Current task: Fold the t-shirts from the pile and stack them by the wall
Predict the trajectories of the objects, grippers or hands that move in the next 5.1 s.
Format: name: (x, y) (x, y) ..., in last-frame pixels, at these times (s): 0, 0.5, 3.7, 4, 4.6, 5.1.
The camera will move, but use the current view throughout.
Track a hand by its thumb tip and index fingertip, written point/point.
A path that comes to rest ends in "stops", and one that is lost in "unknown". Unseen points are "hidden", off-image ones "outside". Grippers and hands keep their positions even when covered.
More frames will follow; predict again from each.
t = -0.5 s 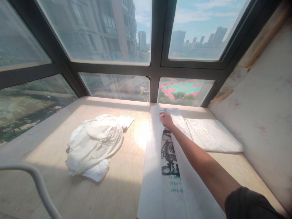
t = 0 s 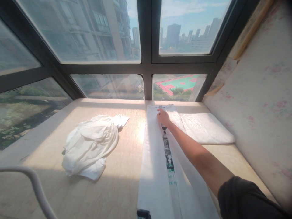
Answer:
white t-shirt with black print: (168, 159) (170, 165) (164, 149) (165, 155) (168, 167) (172, 179)
right hand: (159, 115)/(158, 112) (158, 133)/(158, 127) (160, 114)/(160, 110) (171, 154)/(168, 143) outside outside

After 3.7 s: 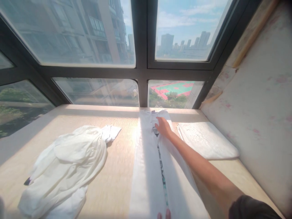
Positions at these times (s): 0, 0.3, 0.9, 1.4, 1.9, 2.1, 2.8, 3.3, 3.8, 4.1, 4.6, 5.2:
white t-shirt with black print: (162, 167) (164, 179) (169, 196) (175, 217) outside (176, 189) (166, 171) (166, 178) (174, 216) (179, 217) outside outside
right hand: (157, 123)/(157, 118) (170, 175)/(167, 161) outside outside outside (217, 182)/(206, 175) (175, 161)/(168, 152) (170, 176)/(164, 163) outside/(175, 196) (208, 207)/(201, 186) outside outside

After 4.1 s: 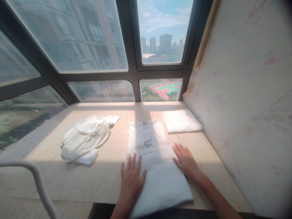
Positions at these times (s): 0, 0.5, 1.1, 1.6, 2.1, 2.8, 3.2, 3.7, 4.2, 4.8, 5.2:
white t-shirt with black print: (156, 165) (152, 166) (153, 169) (154, 175) (150, 158) (151, 151) (150, 151) (151, 152) (151, 153) (150, 156) (157, 170)
left hand: (142, 170)/(141, 157) (131, 200)/(130, 184) (129, 217)/(138, 208) (125, 209)/(130, 201) (122, 157)/(122, 155) (131, 153)/(128, 147) (131, 163)/(128, 155) (131, 163)/(129, 157) (146, 153)/(147, 143) (137, 155)/(133, 147) (137, 169)/(131, 161)
right hand: (175, 158)/(172, 148) (182, 191)/(176, 180) (186, 210)/(175, 206) (193, 195)/(185, 188) (179, 138)/(176, 134) (172, 144)/(171, 140) (175, 145)/(173, 145) (175, 151)/(173, 145) (157, 148)/(154, 140) (162, 146)/(165, 139) (177, 156)/(179, 148)

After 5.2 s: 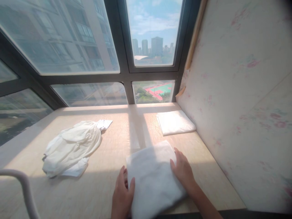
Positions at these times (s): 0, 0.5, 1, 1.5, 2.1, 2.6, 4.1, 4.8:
white t-shirt with black print: (153, 176) (163, 190) (166, 184) (166, 178) (165, 178) (164, 179) (174, 120) (176, 122)
right hand: (173, 160)/(174, 150) (184, 174)/(182, 172) (186, 168)/(185, 166) (187, 165)/(185, 161) (187, 166)/(185, 159) (189, 172)/(182, 167) (192, 131)/(187, 125) (171, 154)/(166, 147)

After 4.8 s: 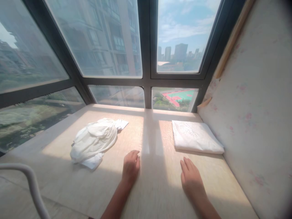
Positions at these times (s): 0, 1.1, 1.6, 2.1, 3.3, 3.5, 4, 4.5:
cream t-shirt: (94, 139) (94, 139) (96, 139) (97, 140) (149, 164) (149, 163) (152, 169) (154, 162)
left hand: (138, 158)/(141, 154) (131, 166)/(134, 164) unknown
right hand: (185, 172)/(180, 162) (165, 174)/(160, 166) (166, 173)/(160, 168) (166, 173)/(160, 168) (163, 170)/(162, 167) (163, 170)/(163, 165) (171, 168)/(168, 168) (168, 166)/(167, 162)

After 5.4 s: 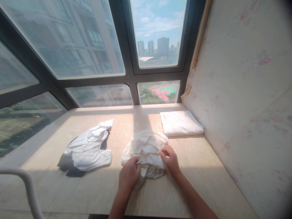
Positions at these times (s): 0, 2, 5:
cream t-shirt: (145, 154) (138, 154) (159, 160)
left hand: (135, 165)/(138, 164) (71, 141)/(69, 132) unknown
right hand: (161, 152)/(161, 153) (188, 129)/(181, 125) (226, 182)/(217, 172)

